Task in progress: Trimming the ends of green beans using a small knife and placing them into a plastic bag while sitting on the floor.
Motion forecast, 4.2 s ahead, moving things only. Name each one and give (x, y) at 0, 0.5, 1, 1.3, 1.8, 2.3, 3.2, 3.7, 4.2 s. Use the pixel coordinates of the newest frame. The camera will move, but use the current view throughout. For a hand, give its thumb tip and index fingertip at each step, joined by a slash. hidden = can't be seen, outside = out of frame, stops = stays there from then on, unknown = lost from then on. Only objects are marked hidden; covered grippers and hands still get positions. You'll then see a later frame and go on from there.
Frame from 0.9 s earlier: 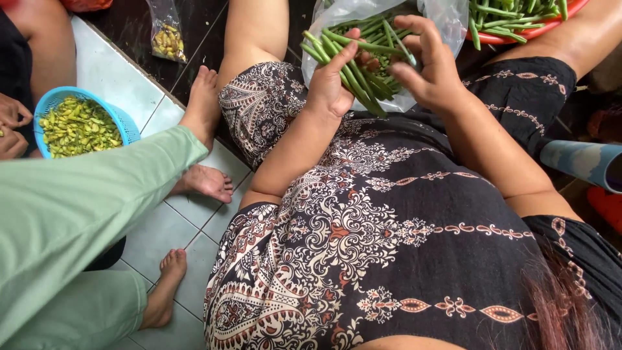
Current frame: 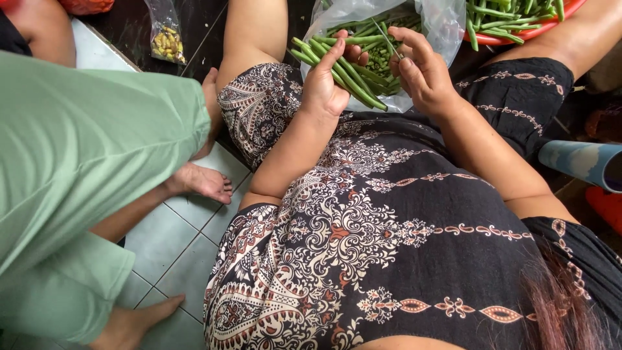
bunch of green beans: (342, 70) (344, 74) (349, 80) (350, 83) (346, 86) (345, 84) (341, 78) (339, 83) (331, 68)
small knife: (394, 49) (395, 48) (373, 91) (406, 63) (412, 64) (410, 67) (413, 66) (402, 66) (471, 34)
left hand: (343, 42)/(345, 34) (348, 48)/(348, 40) (354, 57)/(357, 44) (363, 78)/(376, 61) (360, 86)/(373, 76) (363, 90)/(375, 80) (367, 95)/(368, 80) (346, 83)/(354, 89) (336, 55)/(338, 58)
right hand: (403, 60)/(392, 33) (404, 58)/(394, 43) (391, 96)/(377, 91) (425, 72)/(403, 62) (427, 74)/(405, 53) (426, 78)/(405, 64) (426, 73)/(411, 71) (410, 66)/(398, 65) (472, 43)/(479, 34)

